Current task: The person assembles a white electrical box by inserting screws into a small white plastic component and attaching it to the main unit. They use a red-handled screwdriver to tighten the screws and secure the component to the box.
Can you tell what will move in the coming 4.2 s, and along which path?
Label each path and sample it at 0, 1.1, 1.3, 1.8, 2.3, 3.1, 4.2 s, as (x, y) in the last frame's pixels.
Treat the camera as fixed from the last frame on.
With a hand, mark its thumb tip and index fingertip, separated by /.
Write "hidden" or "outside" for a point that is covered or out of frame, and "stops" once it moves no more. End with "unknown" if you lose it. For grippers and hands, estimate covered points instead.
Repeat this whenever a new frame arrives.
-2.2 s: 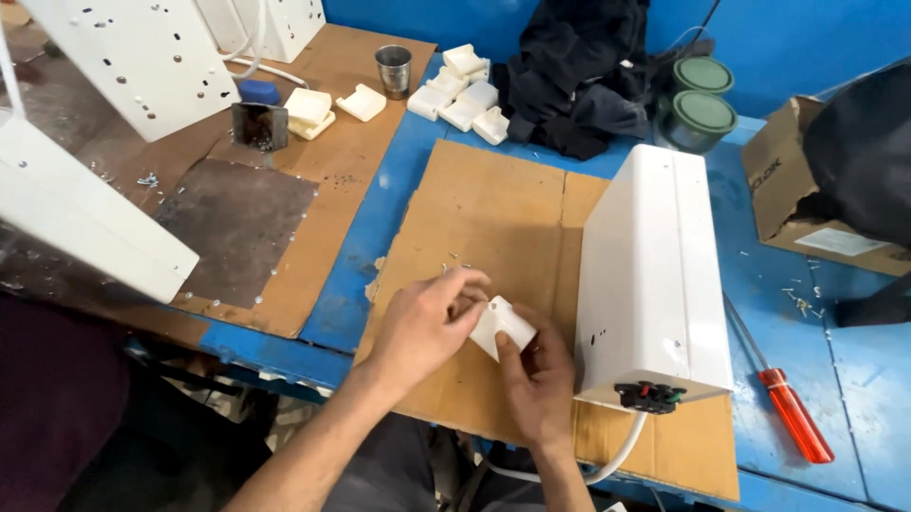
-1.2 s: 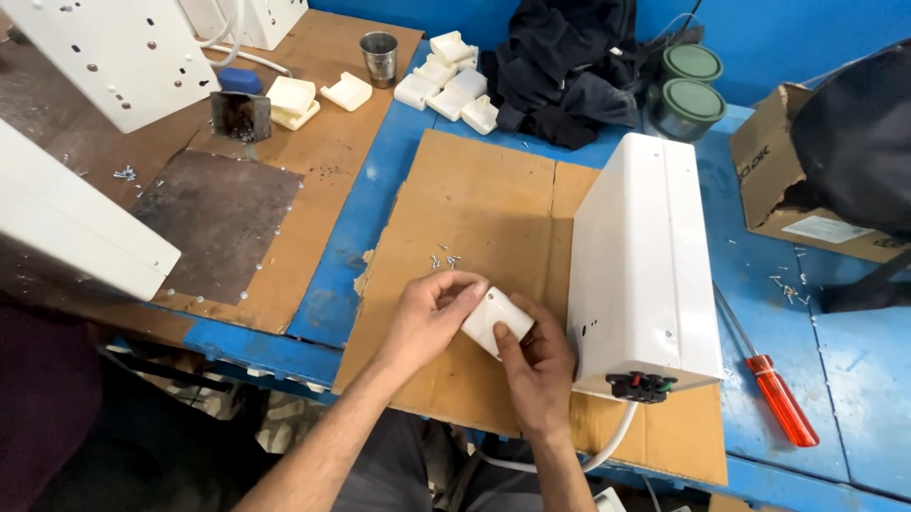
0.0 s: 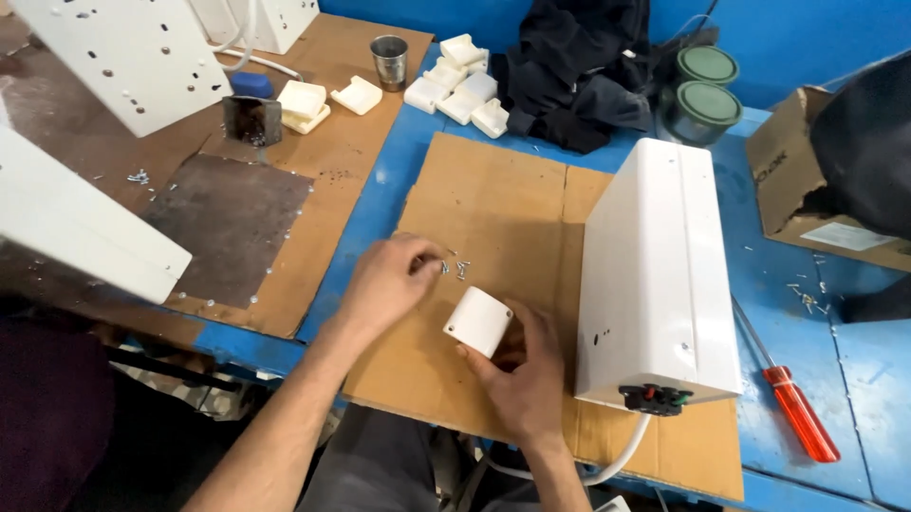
small white plastic cover: (478, 321) (474, 322) (476, 322) (472, 320) (468, 318) (477, 391) (521, 362)
left hand: (435, 261)/(437, 253) (436, 333)/(427, 325) (442, 330)/(429, 329) (450, 319)/(444, 303) (460, 317)/(462, 303) (451, 338)/(503, 369) (501, 320)/(533, 340)
right hand: (461, 349)/(503, 302) (458, 351)/(498, 301) (459, 352)/(499, 301) (456, 355)/(497, 297) (457, 345)/(497, 290) (480, 431)/(508, 358) (612, 356)/(715, 343)

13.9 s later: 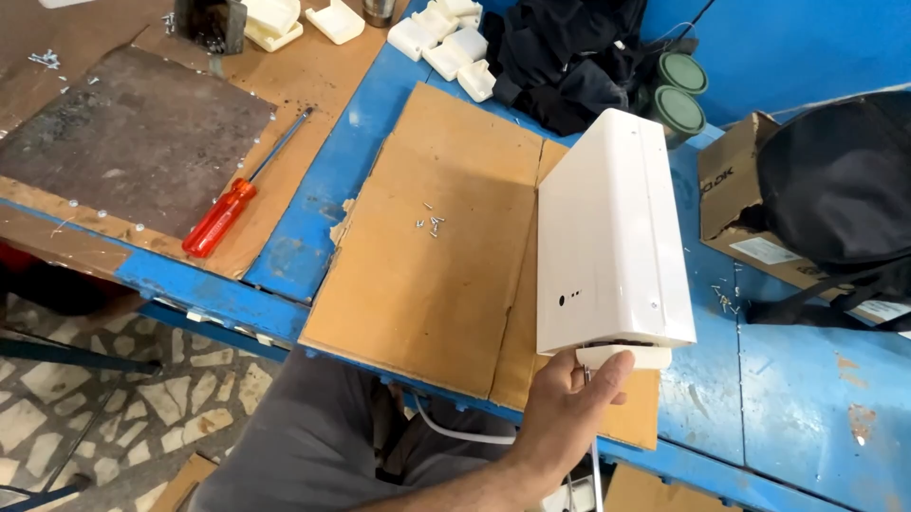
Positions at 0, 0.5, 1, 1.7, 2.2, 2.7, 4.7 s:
white electrical box with cable: (615, 239) (615, 239) (615, 239) (606, 247) (618, 249) (622, 255) (645, 251)
red-handled screwdriver: hidden hidden (586, 503) (545, 495) (569, 511) outside (650, 506)
left hand: (620, 355)/(614, 355) (604, 390)/(615, 405) (644, 406)/(641, 423) (730, 228)/(702, 202) (710, 208)/(684, 204) (704, 205)/(688, 206) unknown

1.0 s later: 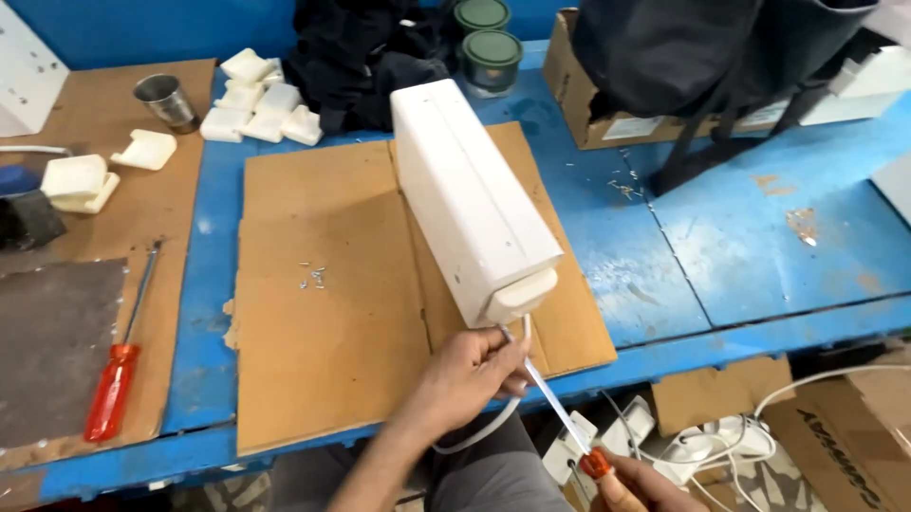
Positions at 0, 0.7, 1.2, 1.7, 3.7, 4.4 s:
white electrical box with cable: (470, 202) (458, 207) (469, 203) (474, 207) (479, 195) (487, 186)
red-handled screwdriver: (576, 434) (551, 443) (571, 447) (570, 440) (594, 415) (653, 381)
left hand: (517, 339)/(530, 353) (512, 141)/(485, 130) (491, 132)/(475, 139) (486, 132)/(479, 139) unknown
right hand: (604, 480)/(595, 461) (567, 475)/(592, 445) (584, 486)/(613, 463) (582, 497)/(587, 476) (602, 467)/(608, 424) (674, 418)/(678, 395)

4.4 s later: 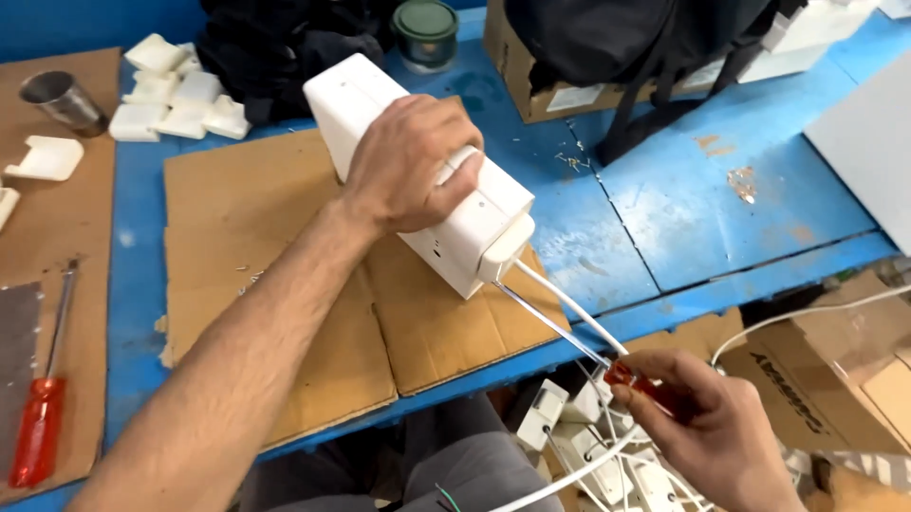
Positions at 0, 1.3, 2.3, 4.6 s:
red-handled screwdriver: (601, 360) (594, 354) (582, 362) (588, 360)
left hand: (478, 170)/(467, 163) (444, 158)/(435, 162) (434, 164)/(429, 168) (431, 167)/(431, 171)
right hand: (622, 395)/(626, 370) (611, 399)/(620, 375) (604, 376)/(608, 369) (621, 365)/(612, 370)

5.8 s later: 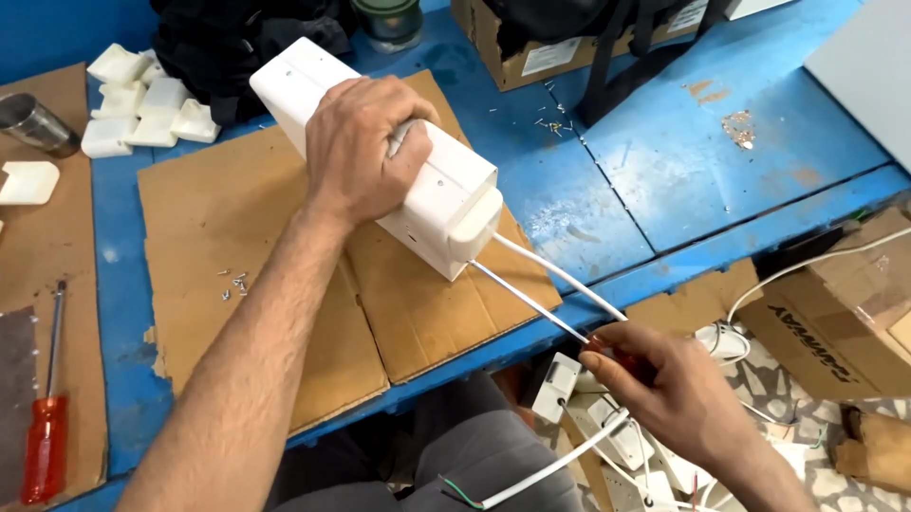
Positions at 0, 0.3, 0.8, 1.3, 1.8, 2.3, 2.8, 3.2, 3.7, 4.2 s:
red-handled screwdriver: (576, 334) (640, 306) (632, 297) (628, 286) (624, 289) (623, 289) (614, 296) (619, 291) (620, 291) (621, 299)
left hand: (423, 132)/(424, 129) (422, 131)/(425, 127) (418, 134)/(418, 130) (413, 132)/(417, 133) (412, 133)/(414, 130) (408, 133)/(414, 132) (408, 132)/(410, 129) (407, 134)/(412, 133) (400, 133)/(404, 130) (402, 142)/(401, 133)
right hand: (594, 362)/(590, 357) (653, 339)/(663, 303) (643, 330)/(650, 293) (640, 319)/(653, 285) (647, 306)/(644, 308) (653, 320)/(651, 286) (651, 293)/(629, 317) (636, 324)/(642, 286) (633, 332)/(636, 305) (648, 297)/(633, 316)

